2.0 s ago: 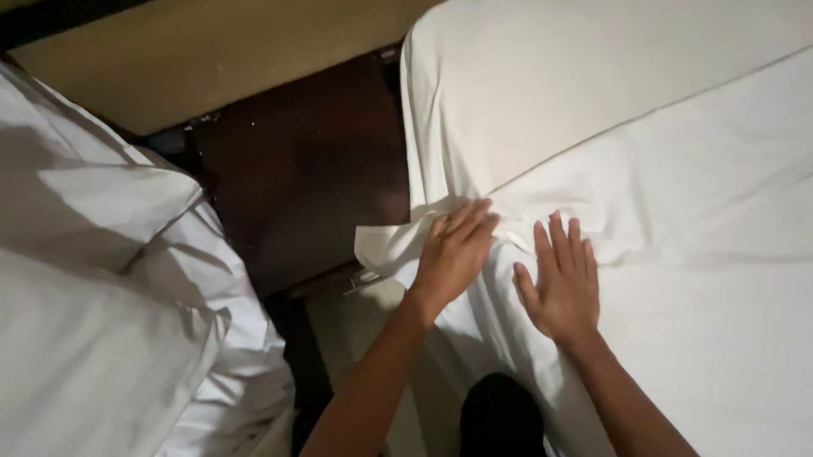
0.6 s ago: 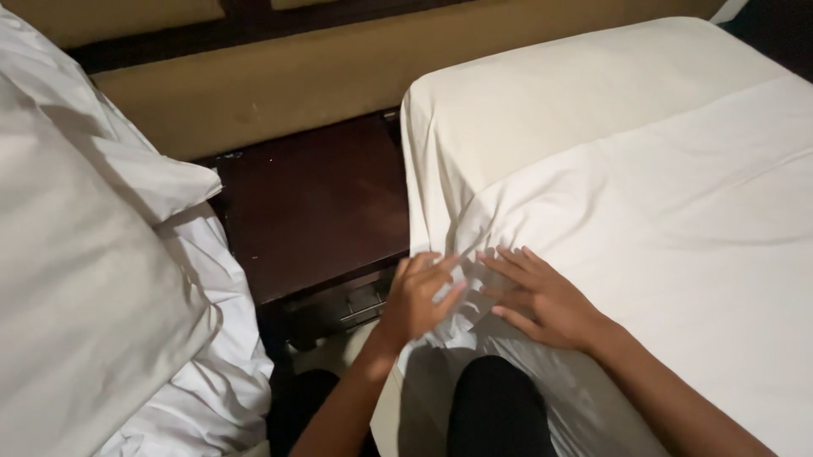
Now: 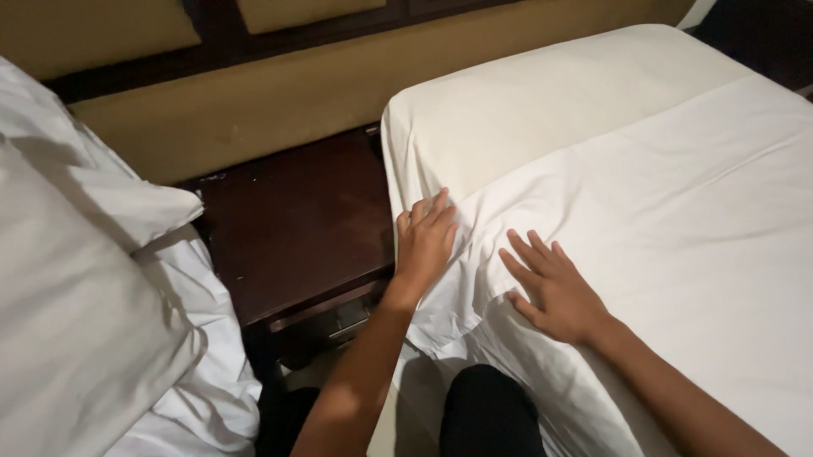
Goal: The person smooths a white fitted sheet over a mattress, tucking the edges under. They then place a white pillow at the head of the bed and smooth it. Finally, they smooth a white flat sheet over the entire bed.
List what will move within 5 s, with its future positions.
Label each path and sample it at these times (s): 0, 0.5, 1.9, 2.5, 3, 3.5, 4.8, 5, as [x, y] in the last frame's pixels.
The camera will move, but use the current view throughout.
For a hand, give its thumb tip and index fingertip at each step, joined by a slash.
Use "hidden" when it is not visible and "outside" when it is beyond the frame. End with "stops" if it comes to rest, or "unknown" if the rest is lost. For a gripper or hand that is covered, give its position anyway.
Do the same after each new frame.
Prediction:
white flat sheet: [648, 260] [651, 264] [641, 260] [644, 252] [620, 255] [613, 243] [608, 249] [623, 269]
left hand: [456, 226]/[454, 212] [456, 218]/[454, 219] [501, 322]/[471, 265] [461, 295]/[463, 286] [423, 261]/[418, 244] [415, 258]/[411, 241] [413, 244]/[406, 232] [440, 246]/[431, 225]
right hand: [511, 296]/[499, 249] [515, 297]/[490, 268] [504, 297]/[495, 290] [503, 335]/[502, 315] [441, 219]/[431, 201] [441, 218]/[441, 211] [480, 204]/[487, 171] [470, 267]/[472, 223]

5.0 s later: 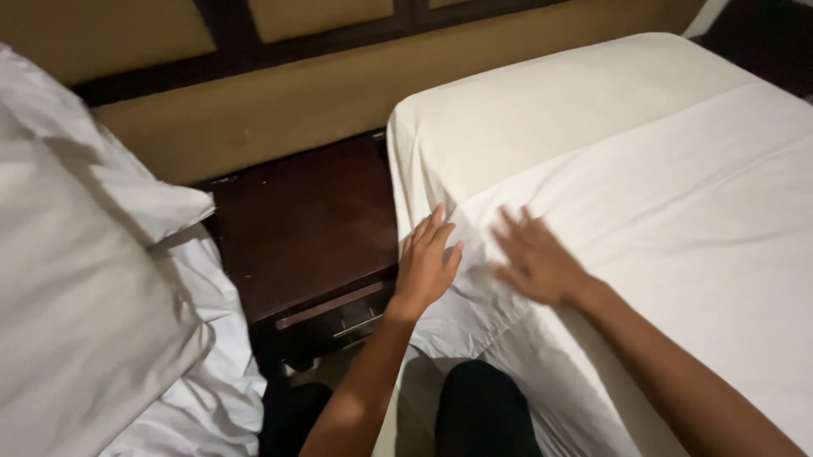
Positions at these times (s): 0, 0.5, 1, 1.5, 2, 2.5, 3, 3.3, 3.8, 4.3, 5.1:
white flat sheet: [648, 267] [677, 299] [700, 315] [699, 312] [696, 315] [695, 304] [684, 296] [684, 295] [691, 295] [698, 248] [677, 208]
left hand: [460, 246]/[451, 227] [489, 243]/[473, 211] [475, 237]/[475, 205] [474, 235]/[475, 204] [475, 225]/[478, 211] [475, 211]/[472, 195] [474, 215]/[476, 205] [483, 221]/[470, 221] [482, 215]/[475, 217] [557, 201]/[562, 172] [519, 199]/[519, 168]
right hand: [491, 267]/[492, 224] [562, 297]/[546, 250] [559, 306]/[545, 280] [561, 307]/[552, 263] [564, 308]/[556, 266] [566, 304]/[561, 265] [569, 302]/[565, 262] [571, 305]/[563, 262] [568, 302]/[564, 264] [594, 211]/[605, 188] [572, 175]/[585, 149]

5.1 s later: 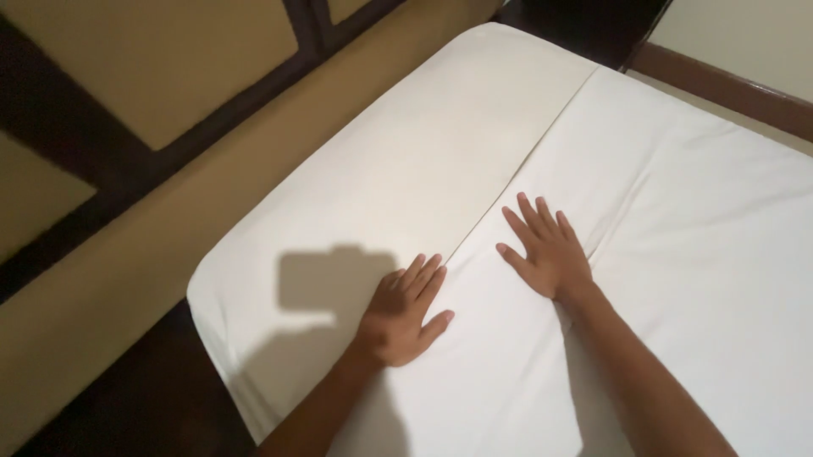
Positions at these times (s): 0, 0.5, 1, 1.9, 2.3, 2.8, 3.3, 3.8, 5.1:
white flat sheet: [622, 292] [630, 274] [615, 279] [633, 299] [649, 342] [642, 360] [637, 360] [635, 353] [660, 351]
left hand: [447, 315]/[438, 269] [452, 313]/[444, 270] [456, 309]/[447, 266] [402, 359]/[380, 349] [391, 361]/[392, 360] [394, 363]/[384, 358] [385, 348]/[382, 351] [399, 351]/[388, 356] [435, 362]/[431, 308]
right hand: [500, 248]/[508, 208] [503, 246]/[507, 206] [482, 294]/[483, 246] [422, 361]/[409, 320] [413, 357]/[401, 329] [421, 343]/[402, 327] [406, 335]/[403, 324] [459, 337]/[453, 296] [498, 340]/[501, 291]

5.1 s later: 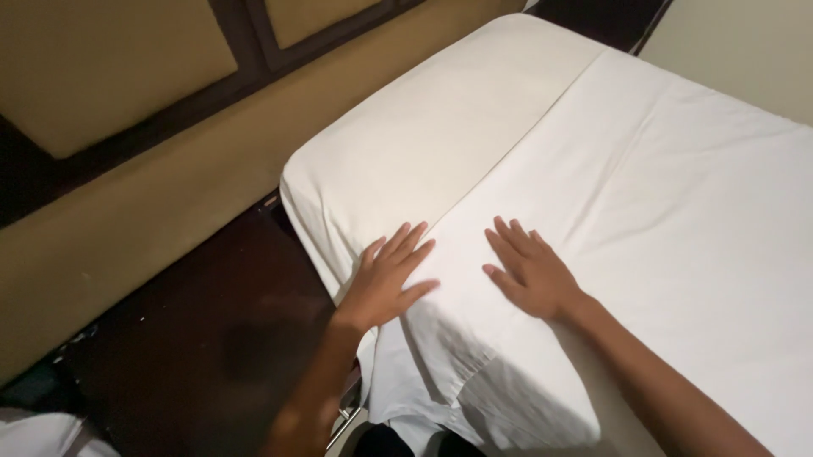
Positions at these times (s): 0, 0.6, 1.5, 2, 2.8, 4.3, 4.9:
white flat sheet: [622, 260] [587, 235] [584, 244] [566, 231] [579, 226] [632, 231] [634, 210]
left hand: [435, 286]/[431, 242] [413, 316]/[381, 259] [383, 299]/[367, 263] [389, 304]/[373, 276] [409, 295]/[391, 269] [517, 230]/[521, 196] [515, 202]/[509, 176]
right hand: [489, 269]/[491, 230] [436, 332]/[415, 295] [380, 364]/[383, 312] [377, 348]/[397, 290] [406, 343]/[415, 292] [530, 231]/[528, 198] [537, 197]/[534, 172]

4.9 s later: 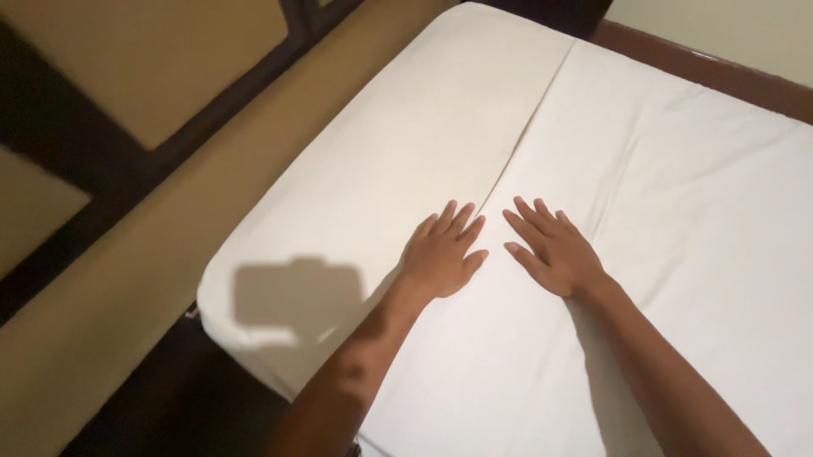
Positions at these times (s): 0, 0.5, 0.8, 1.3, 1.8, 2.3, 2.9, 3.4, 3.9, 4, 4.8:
white flat sheet: [622, 267] [617, 264] [629, 277] [638, 312] [631, 328] [617, 311] [617, 308] [625, 305] [629, 305] stops
left hand: [484, 252]/[479, 216] [487, 242]/[483, 209] [485, 246]/[484, 212] [482, 263]/[480, 228] [455, 306]/[458, 273] [437, 326]/[419, 318] [426, 323]/[419, 299] [468, 329]/[460, 288] [496, 310]/[470, 262] [495, 309]/[468, 262] [477, 373]/[452, 317]
right hand: [510, 246]/[507, 211] [515, 236]/[514, 200] [514, 240]/[514, 204] [472, 341]/[475, 290] [502, 295]/[507, 260] [457, 322]/[453, 293] [434, 298]/[431, 278] [489, 273]/[492, 241] [487, 270]/[485, 235] [485, 268]/[483, 232] [464, 324]/[458, 282]

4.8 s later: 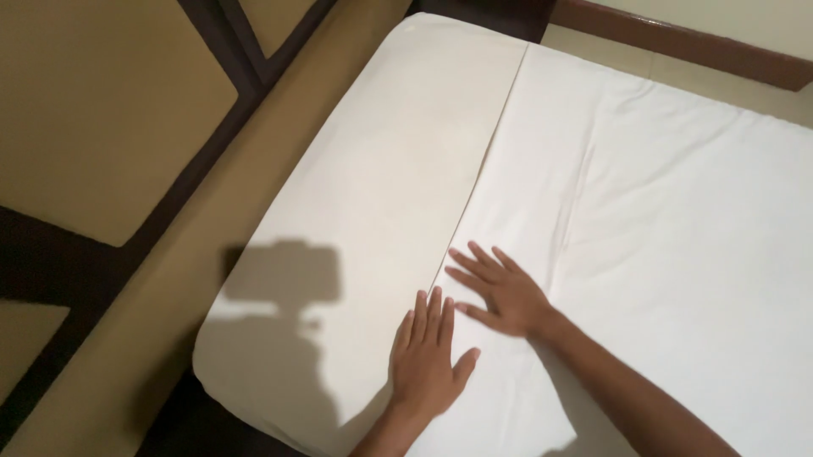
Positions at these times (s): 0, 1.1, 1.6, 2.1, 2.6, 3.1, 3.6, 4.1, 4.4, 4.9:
white flat sheet: [607, 267] [596, 270] [592, 280] [586, 263] [575, 260] [613, 274] stops
left hand: [475, 350]/[445, 300] [461, 319]/[437, 277] [448, 334]/[427, 289] [459, 322]/[433, 279] [466, 316]/[441, 272] [466, 373]/[439, 329] [475, 376]/[448, 334] [467, 369]/[443, 330] [466, 358]/[440, 322] [459, 357]/[434, 324]
right hand: [456, 306]/[447, 266] [458, 262]/[459, 222] [454, 272]/[451, 230] [460, 260]/[461, 217] [454, 291]/[446, 251] [475, 331]/[465, 286] [468, 356]/[455, 311] [471, 359]/[460, 312] [468, 346]/[457, 303] [464, 344]/[451, 301]

